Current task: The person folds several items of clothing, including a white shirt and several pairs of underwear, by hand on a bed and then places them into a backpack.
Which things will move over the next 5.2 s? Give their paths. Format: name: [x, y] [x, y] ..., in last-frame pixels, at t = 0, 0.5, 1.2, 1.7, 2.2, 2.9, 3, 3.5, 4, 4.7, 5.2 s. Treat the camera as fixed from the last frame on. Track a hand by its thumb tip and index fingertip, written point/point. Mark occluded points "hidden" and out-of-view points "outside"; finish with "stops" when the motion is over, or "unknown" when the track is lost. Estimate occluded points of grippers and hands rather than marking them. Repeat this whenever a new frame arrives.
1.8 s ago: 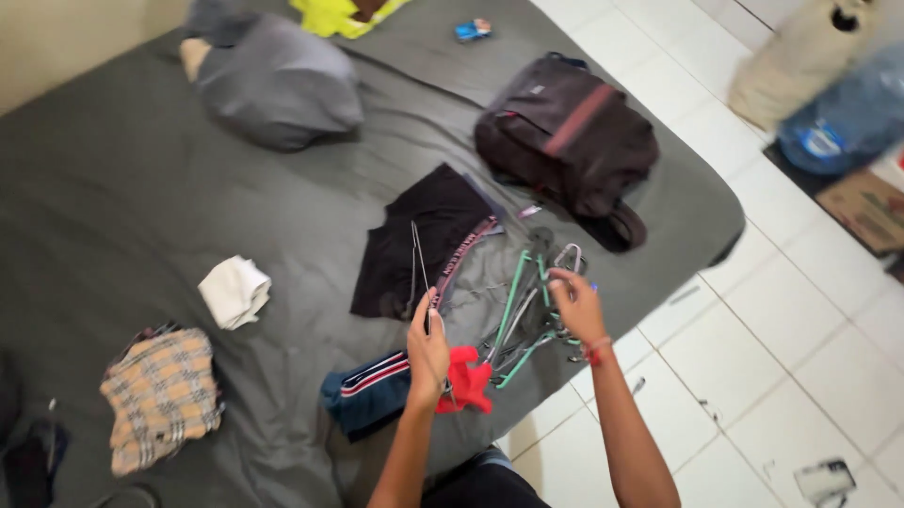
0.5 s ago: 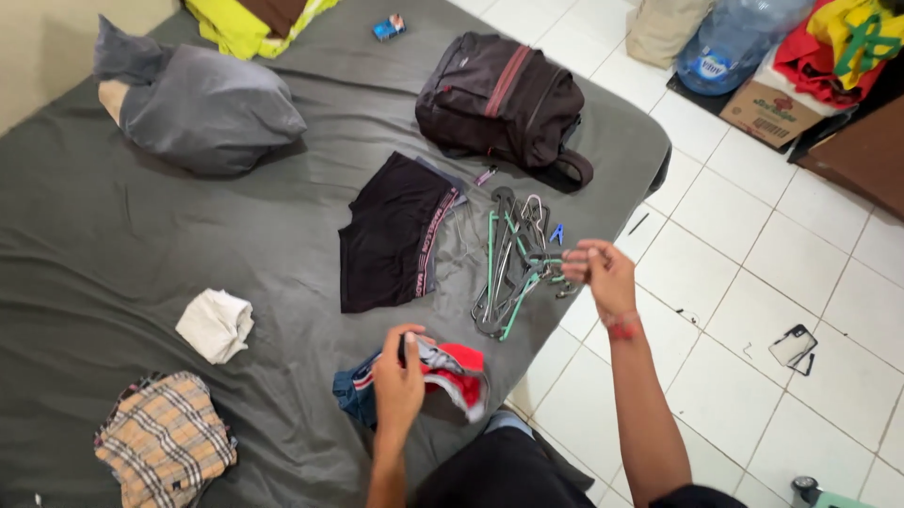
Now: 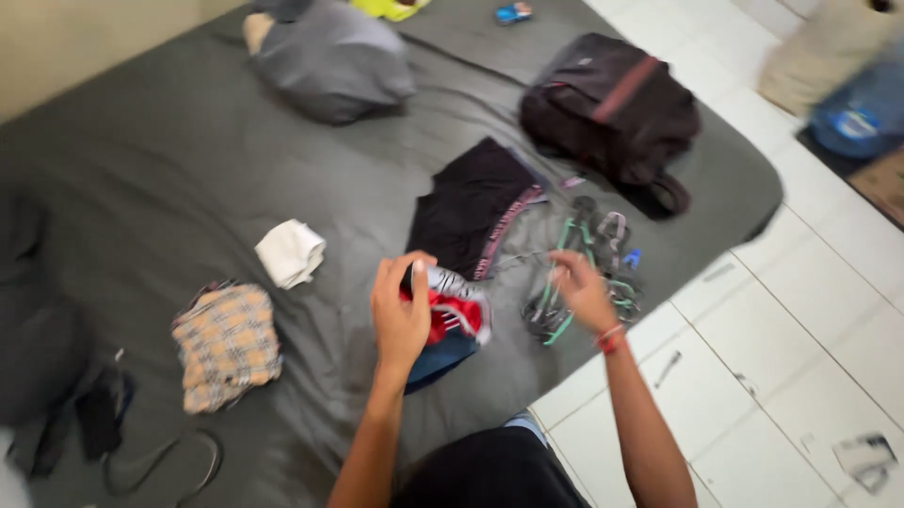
red briefs with grey waistband: [452, 309] [365, 300] [351, 301] [370, 301] [370, 281] [445, 283] [459, 274] [410, 269] [376, 284] [417, 288] [408, 302]
left hand: [418, 263]/[434, 264] [262, 281]/[286, 275] [246, 330]/[252, 306] [270, 333]/[275, 293] [239, 343]/[277, 313] [382, 336]/[355, 256] [425, 315]/[409, 265] [366, 261]/[369, 240] [338, 276]/[333, 254] [390, 328]/[381, 304] [369, 292]/[374, 306]
right hand: [555, 271]/[550, 254] [422, 280]/[417, 277] [397, 242]/[396, 227] [419, 253]/[411, 259] [429, 230]/[445, 217] [373, 240]/[364, 228] [368, 247]/[350, 238] [429, 233]/[414, 231] [380, 333]/[383, 286] [431, 255]/[418, 258] [419, 292]/[406, 260]

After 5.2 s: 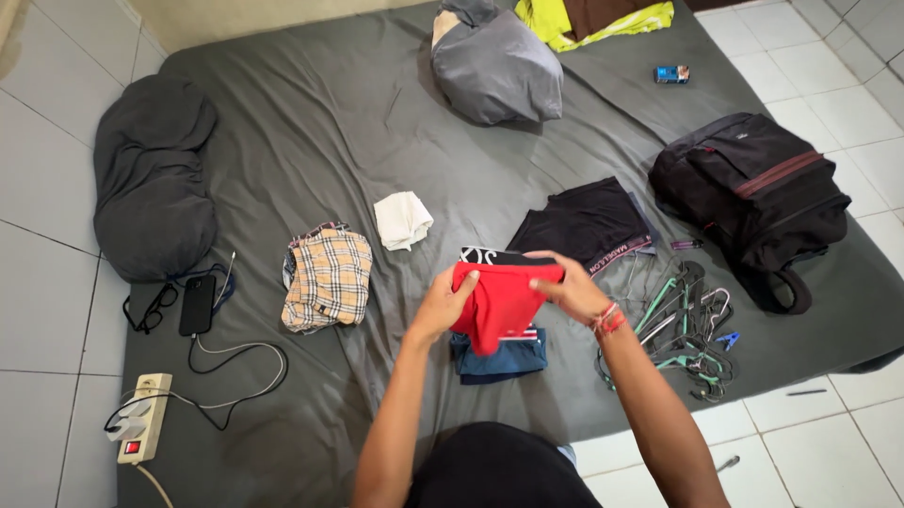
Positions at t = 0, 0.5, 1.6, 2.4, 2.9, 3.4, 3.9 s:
red briefs with grey waistband: [500, 296] [502, 336] [497, 364] [502, 358] [515, 343] [545, 352] [545, 352]
black boxer briefs with pink lettering: [583, 229] [583, 229] [583, 229] [583, 229] [583, 229] [583, 229] [571, 252]
left hand: [482, 271]/[482, 286] [474, 325]/[467, 330] [467, 365]/[463, 363] [474, 370]/[462, 360] [465, 354]/[442, 341] [434, 378]/[431, 373] [439, 372]/[439, 366]
right hand: [521, 289]/[518, 257] [525, 303]/[524, 280] [527, 353]/[527, 355] [512, 360]/[527, 347] [553, 326]/[557, 318] [560, 295]/[563, 304] [562, 287]/[560, 290]

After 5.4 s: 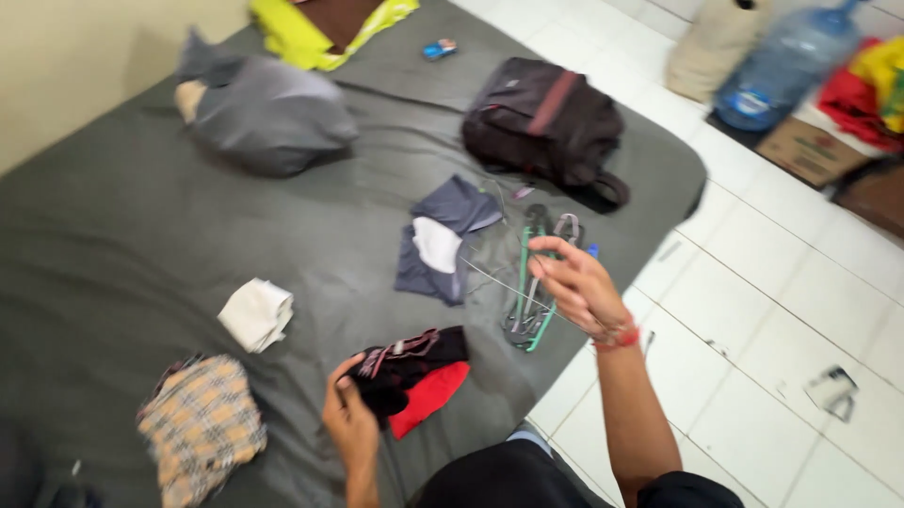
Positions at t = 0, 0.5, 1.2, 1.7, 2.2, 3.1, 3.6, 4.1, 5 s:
black boxer briefs with pink lettering: [405, 365] [416, 357] [403, 390] [393, 400] [378, 411] [331, 494] [341, 453] [402, 388] [401, 391]
thin wire hanger: [511, 284] [619, 334] [563, 283] hidden hidden hidden hidden hidden hidden
left hand: [339, 378]/[359, 359] [351, 369]/[369, 355] [336, 412]/[360, 392] [336, 402]/[358, 380] [300, 400]/[337, 365] outside/[275, 475] outside/[231, 475] [395, 385]/[449, 388] [377, 406]/[381, 383]
right hand: [544, 266]/[529, 250] [612, 291]/[603, 284] [564, 257]/[559, 261] [545, 245]/[541, 246] [390, 342]/[360, 348] [390, 468]/[375, 447] [411, 380]/[408, 371] [423, 364]/[426, 363] [457, 372]/[457, 369]

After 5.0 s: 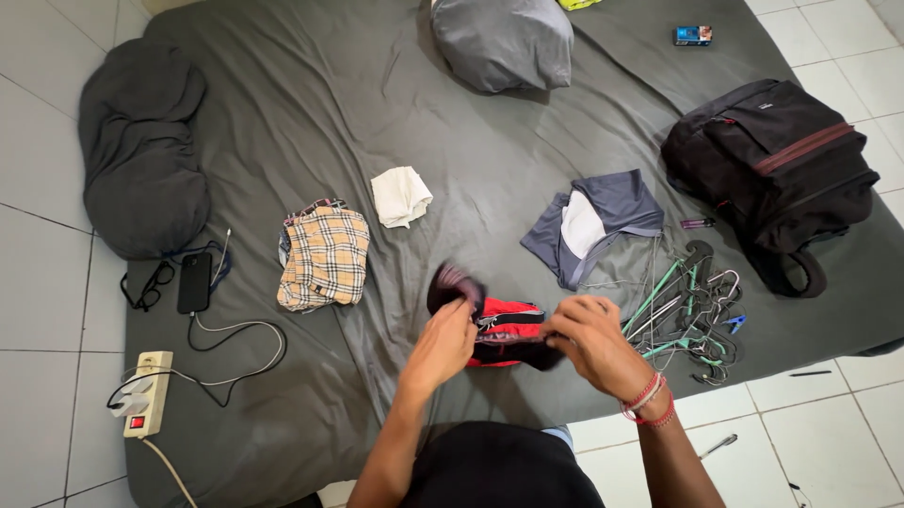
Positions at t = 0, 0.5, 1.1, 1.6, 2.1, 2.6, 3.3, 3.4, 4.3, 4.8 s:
black boxer briefs with pink lettering: [492, 327] [524, 356] [509, 320] [517, 328] [499, 310] [477, 235] [475, 249] stops
blue-grey underwear with white panel: [590, 223] [590, 223] [590, 223] [590, 223] [590, 223] [590, 223] [590, 223] [587, 234] [571, 283] [539, 306]
thin wire hanger: [634, 271] [634, 271] [634, 271] [634, 271] [634, 271] [634, 271] [612, 278] [611, 276] [588, 268] [706, 323]
left hand: [464, 326]/[475, 310] [480, 354]/[538, 334] [502, 381]/[491, 287] [481, 315]/[464, 298] [465, 335]/[467, 306] [442, 265]/[445, 248] [422, 380]/[421, 367] [426, 380]/[428, 370] [507, 300]/[516, 295] [478, 307]/[489, 295]
right hand: [549, 344]/[551, 340] [529, 335]/[515, 289] [533, 317]/[544, 299] [551, 278]/[548, 277] [536, 327]/[532, 303] [518, 246]/[509, 237] [573, 299]/[576, 285] [568, 290]/[570, 289] [525, 284]/[527, 271] [678, 336]/[658, 317]

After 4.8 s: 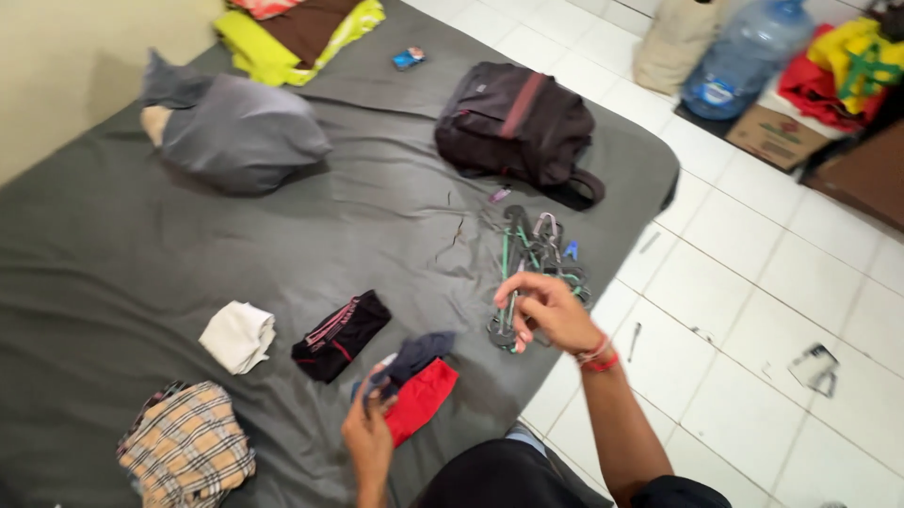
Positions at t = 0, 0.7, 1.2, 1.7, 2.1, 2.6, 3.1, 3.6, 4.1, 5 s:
blue-grey underwear with white panel: [403, 367] [378, 372] [354, 399] [269, 453] [251, 469] [284, 445] [319, 434] [302, 463] [334, 418] [302, 425]
thin wire hanger: [517, 299] [592, 290] [580, 235] [522, 241] [476, 245] stops
left hand: [372, 390]/[376, 370] [315, 431]/[323, 410] [320, 437]/[336, 413] [298, 399]/[311, 384] [232, 432]/[240, 418] [239, 452]/[258, 434] [392, 375]/[356, 340] [403, 374]/[381, 372] [386, 352]/[361, 347] [336, 372]/[335, 355]
right hand: [522, 309]/[498, 306] [606, 283]/[591, 262] [543, 228]/[554, 228] [389, 416]/[365, 354] [382, 386]/[365, 362] [405, 304]/[400, 297] [375, 333]/[363, 328] [383, 317]/[375, 323] [383, 299]/[382, 303] [372, 420]/[374, 361]

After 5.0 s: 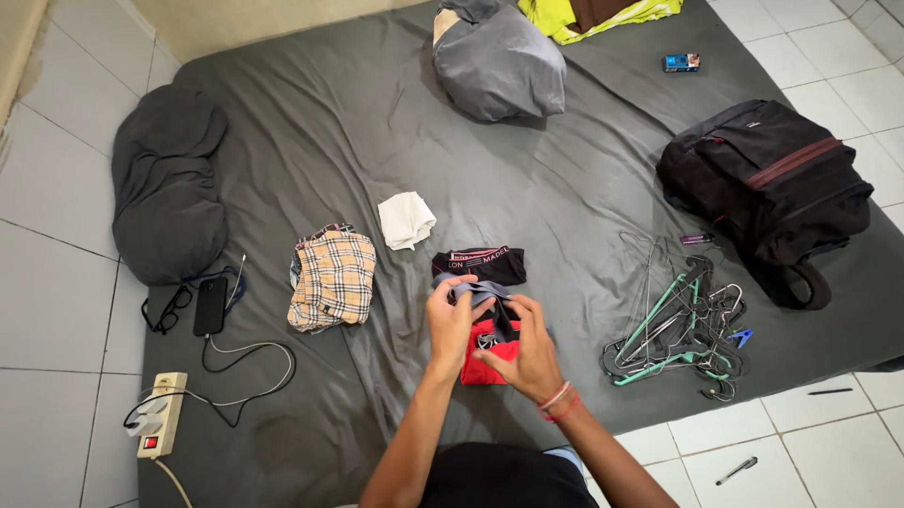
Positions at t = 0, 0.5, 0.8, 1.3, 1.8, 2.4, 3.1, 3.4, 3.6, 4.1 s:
blue-grey underwear with white panel: [483, 299] [494, 328] [493, 307] [500, 334] [498, 349] [481, 261] [476, 276] [477, 277] [479, 279] [461, 269]
left hand: [469, 291]/[476, 278] [470, 351]/[468, 329] [465, 312]/[459, 301] [476, 318]/[457, 285] [469, 355]/[474, 346] [450, 269]/[457, 258] [458, 277]/[430, 293] [459, 281]/[436, 286] [470, 286]/[458, 281] [450, 269]/[466, 274]
right hand: [475, 347]/[505, 303] [527, 320]/[525, 300] [529, 298]/[531, 285] [538, 283]/[547, 264] [524, 359]/[515, 337] [517, 259]/[511, 254] [508, 278]/[528, 275] [505, 273]/[532, 271] [506, 273]/[518, 277] [468, 295]/[471, 284]

